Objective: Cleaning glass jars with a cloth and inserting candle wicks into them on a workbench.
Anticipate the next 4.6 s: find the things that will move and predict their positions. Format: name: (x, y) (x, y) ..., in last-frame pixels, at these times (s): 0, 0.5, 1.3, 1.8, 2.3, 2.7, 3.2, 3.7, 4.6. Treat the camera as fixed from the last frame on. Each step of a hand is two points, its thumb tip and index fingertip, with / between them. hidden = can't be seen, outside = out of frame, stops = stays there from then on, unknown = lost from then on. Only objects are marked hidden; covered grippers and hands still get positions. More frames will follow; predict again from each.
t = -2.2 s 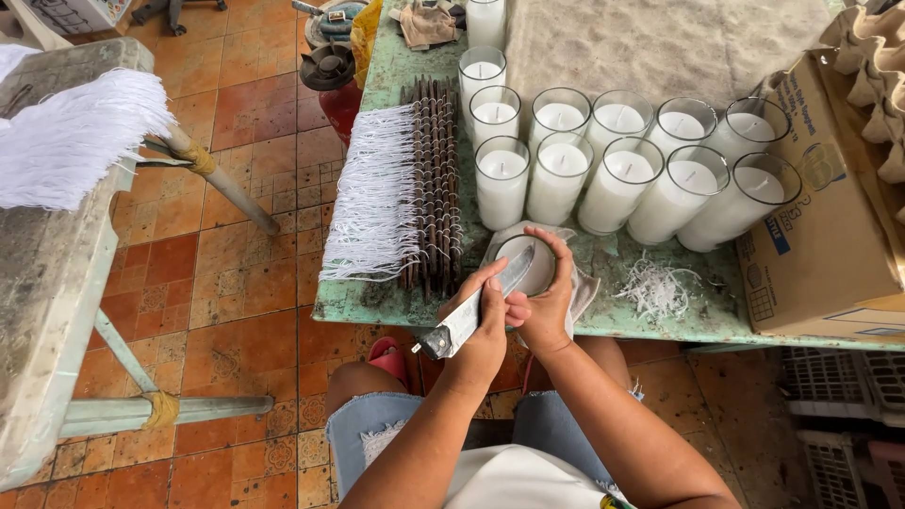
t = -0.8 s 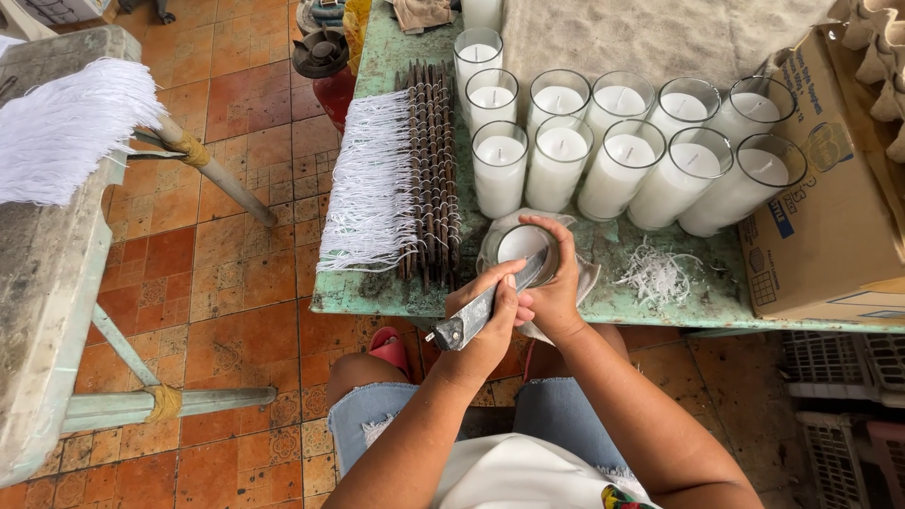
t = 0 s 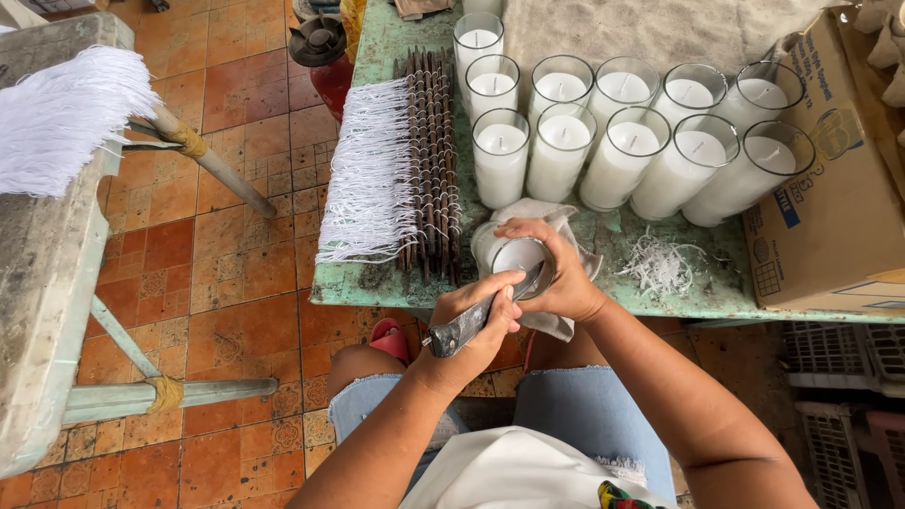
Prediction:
knife with dark handle: (484, 310) (480, 309) (446, 248) (408, 232) (477, 201) (481, 216) (488, 203) (487, 199) (489, 206)
white candle in glass jar: (522, 267) (520, 272) (514, 244) (516, 240) (496, 237) (493, 241) (492, 238) (497, 239) (488, 238)
left hand: (506, 292)/(523, 278) (505, 298)/(524, 289) (453, 231)/(448, 193) (436, 219)/(447, 195) (508, 217)/(507, 210) (495, 216)/(493, 220) (496, 207)/(477, 213) (504, 204)/(486, 217) (499, 218)/(476, 213)
right hand: (498, 307)/(510, 234) (502, 312)/(505, 246) (508, 265)/(542, 210) (488, 263)/(517, 193) (483, 263)/(492, 214) (482, 269)/(483, 217) (471, 267)/(481, 210) (473, 266)/(493, 210) (467, 267)/(482, 206)

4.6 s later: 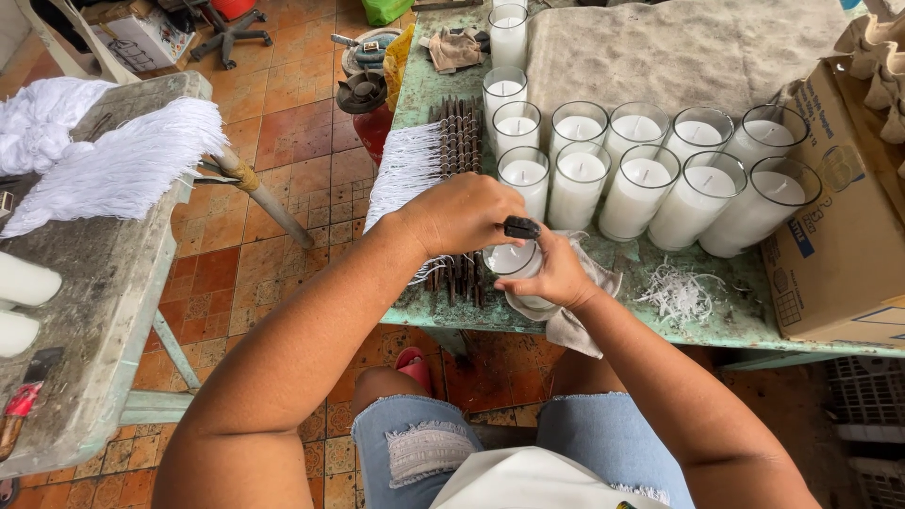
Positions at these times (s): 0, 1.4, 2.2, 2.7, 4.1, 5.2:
knife with dark handle: (516, 229) (505, 212) (514, 215) (422, 219) (429, 266) (485, 225)
white candle in glass jar: (515, 262) (516, 256) (519, 262) (605, 278) (556, 263) (567, 270)
left hand: (525, 239)/(504, 235) (521, 234)/(511, 228) (524, 235)/(505, 234) (480, 208)/(485, 202) (420, 253)/(435, 233) (466, 216)/(476, 188)
right hand: (495, 288)/(509, 232) (497, 288)/(507, 233) (500, 292)/(510, 234) (670, 269)/(662, 235) (543, 293)/(565, 226) (558, 304)/(564, 232)

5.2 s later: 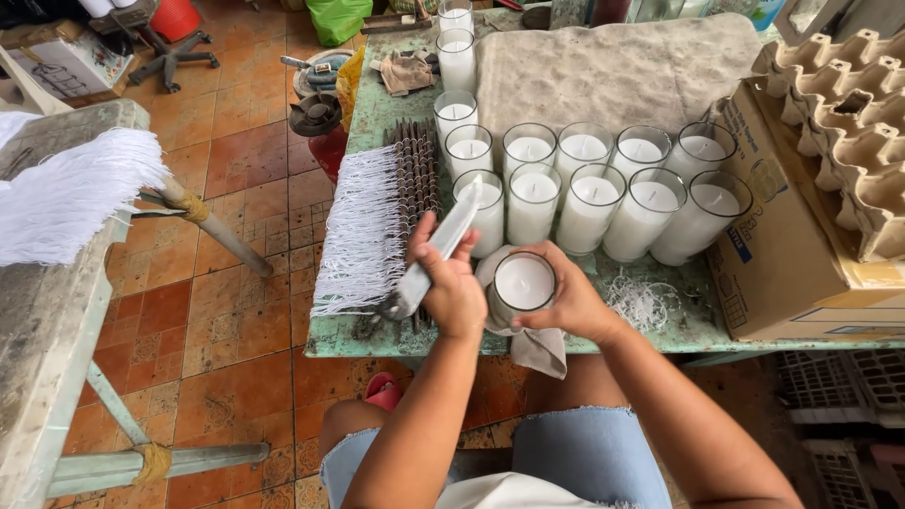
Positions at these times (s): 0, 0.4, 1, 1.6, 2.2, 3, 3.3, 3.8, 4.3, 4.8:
knife with dark handle: (436, 250) (425, 306) (450, 321) (453, 329) (457, 333) (463, 330) (469, 331) (469, 333) (475, 342) (466, 338)
white candle in glass jar: (520, 288) (510, 288) (514, 292) (508, 293) (506, 293) (507, 291) (509, 291) (509, 297) (511, 300) (514, 307)
left hand: (415, 243)/(424, 214) (447, 289)/(451, 278) (466, 304)/(475, 281) (461, 309)/(469, 282) (466, 309)/(477, 287) (481, 306)/(494, 286) (485, 307)/(498, 290) (488, 311)/(503, 295) (497, 323)/(512, 310) (495, 332)/(512, 320)
right hand: (514, 324)/(515, 251) (475, 303)/(533, 242) (476, 296)/(532, 261) (485, 289)/(531, 264) (485, 290)/(522, 262) (482, 294)/(523, 260) (481, 298)/(523, 257) (480, 317)/(516, 262) (496, 341)/(512, 267) (496, 347)/(502, 275)

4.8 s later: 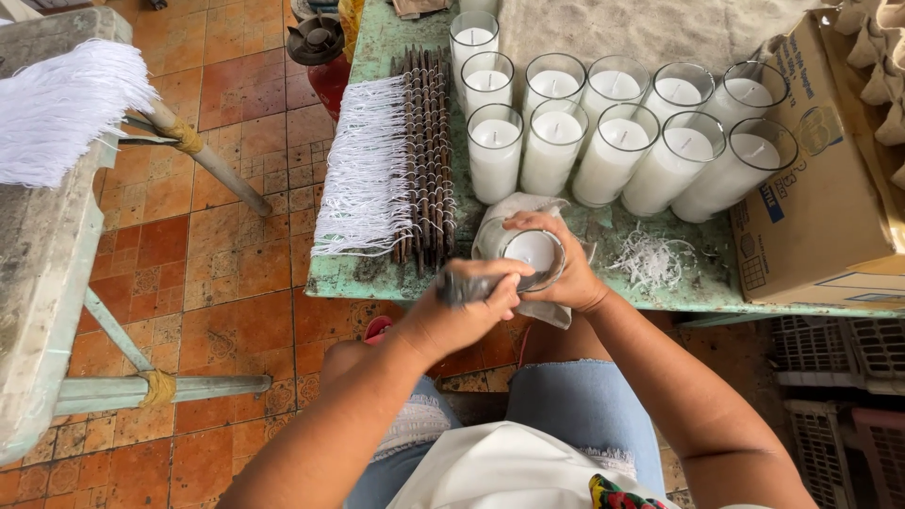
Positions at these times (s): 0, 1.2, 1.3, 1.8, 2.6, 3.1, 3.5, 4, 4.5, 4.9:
knife with dark handle: (481, 287) (410, 257) (396, 245) (503, 216) (523, 224) (557, 196) (464, 161) (414, 189) (388, 200) (470, 233)
white candle in glass jar: (532, 259) (580, 252) (571, 250) (526, 252) (523, 249) (522, 251) (564, 238) (623, 237) (561, 234) (513, 229)
left hand: (512, 283)/(531, 272) (428, 249)/(437, 226) (428, 243)/(430, 215) (546, 232)/(531, 234) (552, 221)/(529, 229) (534, 213)/(533, 218) (521, 175)/(530, 166) (468, 192)/(470, 181) (439, 196)/(441, 181) (505, 222)/(508, 221)
right hand: (510, 299)/(522, 224) (581, 260)/(616, 197) (540, 285)/(568, 201) (525, 288)/(510, 237) (522, 297)/(496, 247) (527, 298)/(518, 246) (593, 251)/(600, 177) (682, 233)/(640, 213) (521, 264)/(575, 193) (483, 260)/(513, 189)

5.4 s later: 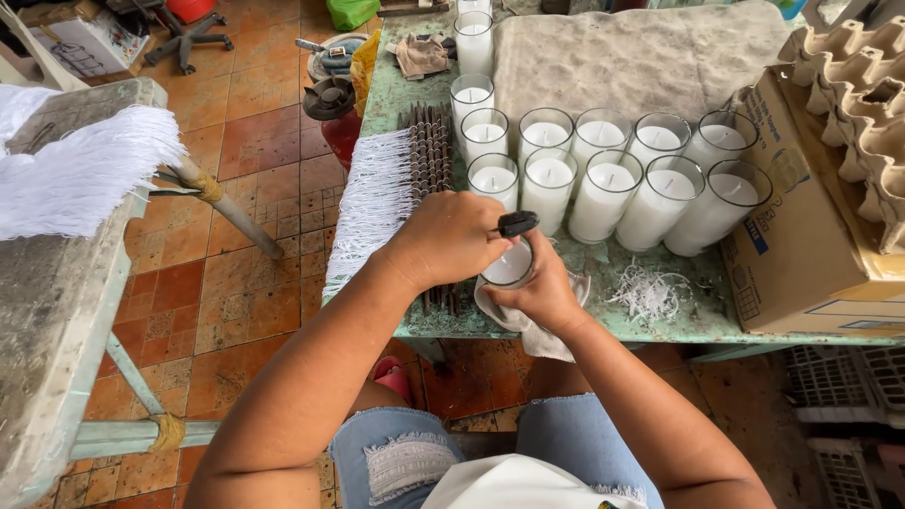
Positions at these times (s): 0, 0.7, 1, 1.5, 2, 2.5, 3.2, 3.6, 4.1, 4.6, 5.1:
knife with dark handle: (508, 229) (396, 240) (392, 241) (394, 246) (443, 231) (449, 234) (458, 225) (446, 224) (451, 216) (450, 211) (461, 224)
white candle in glass jar: (508, 269) (627, 275) (584, 271) (499, 268) (478, 274) stops
left hand: (503, 239)/(492, 242) (440, 237)/(442, 230) (437, 233)/(440, 226) (432, 236)/(439, 237) (475, 244)/(463, 249) (481, 242)/(466, 254) (478, 239)/(463, 247) (478, 233)/(461, 246) (480, 231)/(463, 244) (481, 232)/(463, 249) (487, 245)/(472, 251)
right hand: (476, 292)/(509, 225) (675, 273)/(632, 249) (629, 255)/(631, 240) (487, 301)/(492, 236) (477, 309)/(466, 243) (477, 309)/(474, 256) (469, 308)/(468, 255) (472, 306)/(473, 252) (471, 305)/(472, 249) (473, 306)/(472, 252) (469, 311)/(467, 255)

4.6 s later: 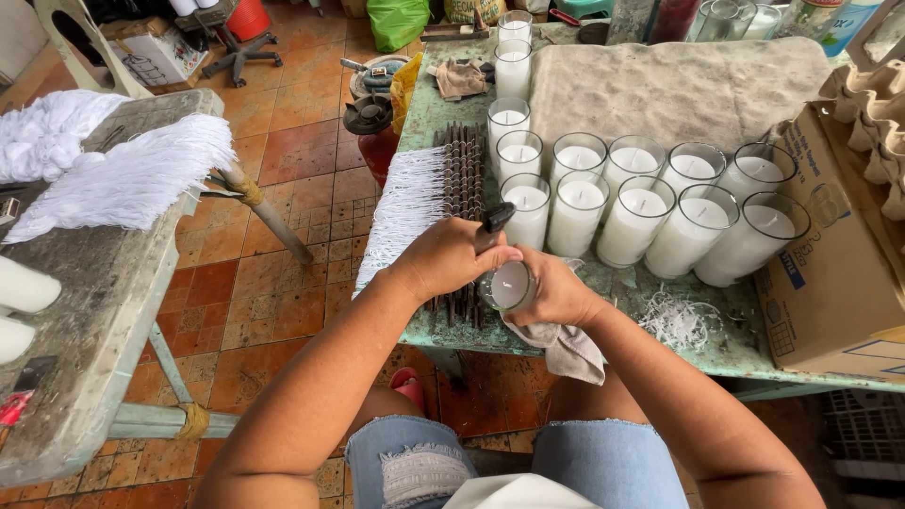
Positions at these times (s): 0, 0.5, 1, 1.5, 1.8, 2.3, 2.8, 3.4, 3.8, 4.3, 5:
knife with dark handle: (491, 228) (500, 242) (497, 236) (494, 236) (505, 243) (484, 227) (475, 214) (519, 232) (510, 243) (497, 246) (461, 290)
white candle in glass jar: (509, 286) (508, 291) (508, 285) (509, 288) (510, 289) (517, 285) (541, 285) (535, 286) (537, 287) (539, 288) (555, 294)
left hand: (519, 249)/(501, 265) (523, 263)/(508, 268) (521, 251)/(504, 260) (521, 252)/(504, 263) (530, 257)/(508, 263) (513, 225)/(503, 256) (510, 200)/(509, 226) (556, 234)/(533, 243) (561, 238)/(546, 248) (546, 239)/(539, 252) (472, 268)/(484, 272)
right hand: (503, 322)/(507, 270) (500, 327)/(502, 272) (506, 322)/(510, 270) (506, 324)/(511, 270) (498, 324)/(501, 269) (508, 321)/(506, 259) (542, 312)/(533, 237) (510, 307)/(554, 254) (508, 305)/(557, 253) (517, 316)/(556, 244) (519, 308)/(576, 263)

